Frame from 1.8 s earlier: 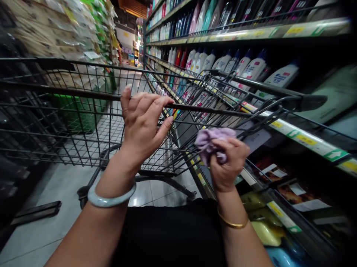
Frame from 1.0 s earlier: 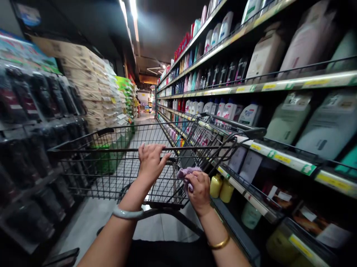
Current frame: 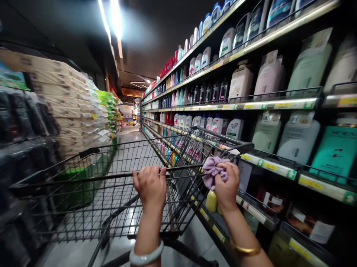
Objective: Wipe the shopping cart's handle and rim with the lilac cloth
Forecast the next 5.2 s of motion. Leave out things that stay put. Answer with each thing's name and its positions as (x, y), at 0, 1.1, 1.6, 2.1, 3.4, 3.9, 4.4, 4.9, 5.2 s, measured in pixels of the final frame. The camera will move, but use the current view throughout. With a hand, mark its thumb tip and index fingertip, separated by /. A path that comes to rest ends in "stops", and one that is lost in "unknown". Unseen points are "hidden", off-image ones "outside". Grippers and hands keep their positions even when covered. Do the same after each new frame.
lilac cloth: (213, 171) (218, 174) (211, 179) (209, 176) (219, 175) (217, 179) (211, 185) (218, 181) (212, 189)
black wire shopping cart: (134, 185) (157, 178) (159, 182) (158, 183) (171, 181) (169, 181) (171, 182) (180, 182) (180, 182)
left hand: (163, 168)/(160, 173) (187, 168)/(187, 164) (187, 166)/(186, 169) (188, 168)/(187, 171) (203, 170)/(202, 166) (202, 171)/(202, 166) (202, 173)/(204, 164) (217, 183)/(208, 164) (203, 174)/(197, 170)
right hand: (219, 174)/(216, 167) (222, 177)/(219, 171) (220, 178)/(216, 174) (217, 179)/(212, 173) (226, 178)/(221, 173) (225, 179)/(219, 175) (217, 182)/(212, 176) (221, 187)/(220, 172) (215, 193)/(210, 174)

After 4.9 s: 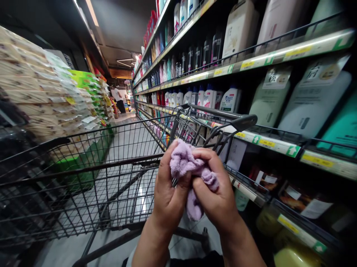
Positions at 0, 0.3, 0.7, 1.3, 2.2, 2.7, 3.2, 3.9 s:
lilac cloth: (189, 171) (178, 182) (186, 169) (181, 167) (187, 163) (183, 160) (184, 168) (185, 167)
left hand: (186, 173)/(175, 147) (166, 163)/(160, 157) (177, 158)/(178, 148) (174, 157)/(174, 147) (173, 158)/(175, 148) stops
right hand: (194, 177)/(191, 158) (185, 185)/(176, 162) (194, 171)/(184, 165) (189, 172)/(183, 168) (200, 168)/(195, 164) (194, 168)/(189, 164) (192, 170)/(187, 166) (194, 170)/(186, 167)

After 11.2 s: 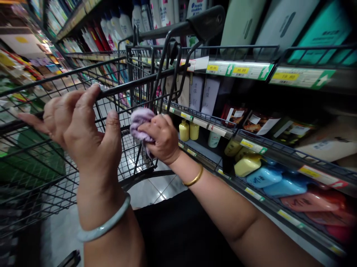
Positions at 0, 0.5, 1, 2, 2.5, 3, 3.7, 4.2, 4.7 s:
lilac cloth: (142, 126) (130, 144) (120, 156) (114, 137) (132, 117) (147, 113) (150, 110) (154, 108) (159, 105)
black wire shopping cart: (106, 122) (101, 120) (85, 121) (61, 138) (67, 136) (78, 135) (84, 132) (65, 139) (47, 143)
left hand: (119, 113)/(101, 88) (115, 112)/(95, 87) (57, 106)/(65, 101) (73, 115)/(72, 104) (76, 116)/(73, 105) (80, 115)/(73, 103) (84, 114)/(75, 103) (85, 115)/(76, 105) (83, 116)/(75, 106)
right hand: (138, 134)/(136, 129) (124, 158)/(119, 156) (114, 167)/(108, 167) (122, 142)/(115, 140) (137, 123)/(128, 119) (150, 115)/(142, 108) (158, 114)/(149, 106) (161, 112)/(151, 101) (165, 107)/(155, 92)

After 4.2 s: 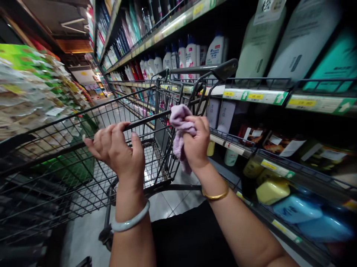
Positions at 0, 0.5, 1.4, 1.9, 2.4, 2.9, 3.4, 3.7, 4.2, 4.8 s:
lilac cloth: (181, 128) (186, 126) (202, 119) (194, 122) (178, 135) (131, 134) (145, 133) (154, 131) (146, 135) (152, 135)
black wire shopping cart: (123, 148) (114, 150) (125, 147) (125, 147) (124, 145) (124, 145) (124, 145) (113, 154) (87, 166) (82, 167)
left hand: (135, 132)/(131, 125) (135, 133)/(131, 126) (134, 133)/(130, 127) (133, 133)/(130, 127) (182, 155)/(163, 116) (142, 135)/(121, 130) (154, 136)/(146, 132) (158, 139)/(150, 136) (153, 142)/(144, 138) (158, 144)/(152, 136)
right hand: (187, 131)/(180, 123) (190, 128)/(185, 117) (205, 120)/(200, 112) (196, 124)/(191, 118) (180, 124)/(181, 116) (169, 128)/(165, 119) (176, 129)/(167, 120) (174, 131)/(166, 125) (173, 131)/(167, 124) (172, 125)/(165, 107)

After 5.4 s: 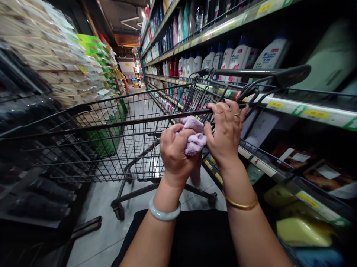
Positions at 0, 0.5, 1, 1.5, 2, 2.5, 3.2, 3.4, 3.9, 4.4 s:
lilac cloth: (192, 135) (197, 130) (193, 133) (194, 137) (184, 136) (149, 134) (152, 137) (172, 140) (179, 140) (170, 139)
black wire shopping cart: (142, 138) (137, 139) (136, 139) (129, 139) (130, 139) (132, 138) (132, 134) (127, 135) (129, 134) (142, 132)
left hand: (195, 138)/(190, 132) (191, 138)/(189, 131) (190, 136)/(184, 126) (193, 140)/(190, 132) (187, 140)/(183, 134) (148, 133)/(141, 129) (158, 139)/(155, 138) (176, 144)/(172, 141) (185, 146)/(181, 144) (176, 142)/(173, 140)
right hand: (208, 123)/(206, 105) (208, 124)/(206, 106) (207, 123)/(207, 105) (207, 123)/(206, 106) (207, 123)/(206, 106) (208, 122)/(207, 106) (189, 129)/(188, 106) (197, 128)/(189, 116) (222, 118)/(252, 107) (211, 118)/(215, 115)

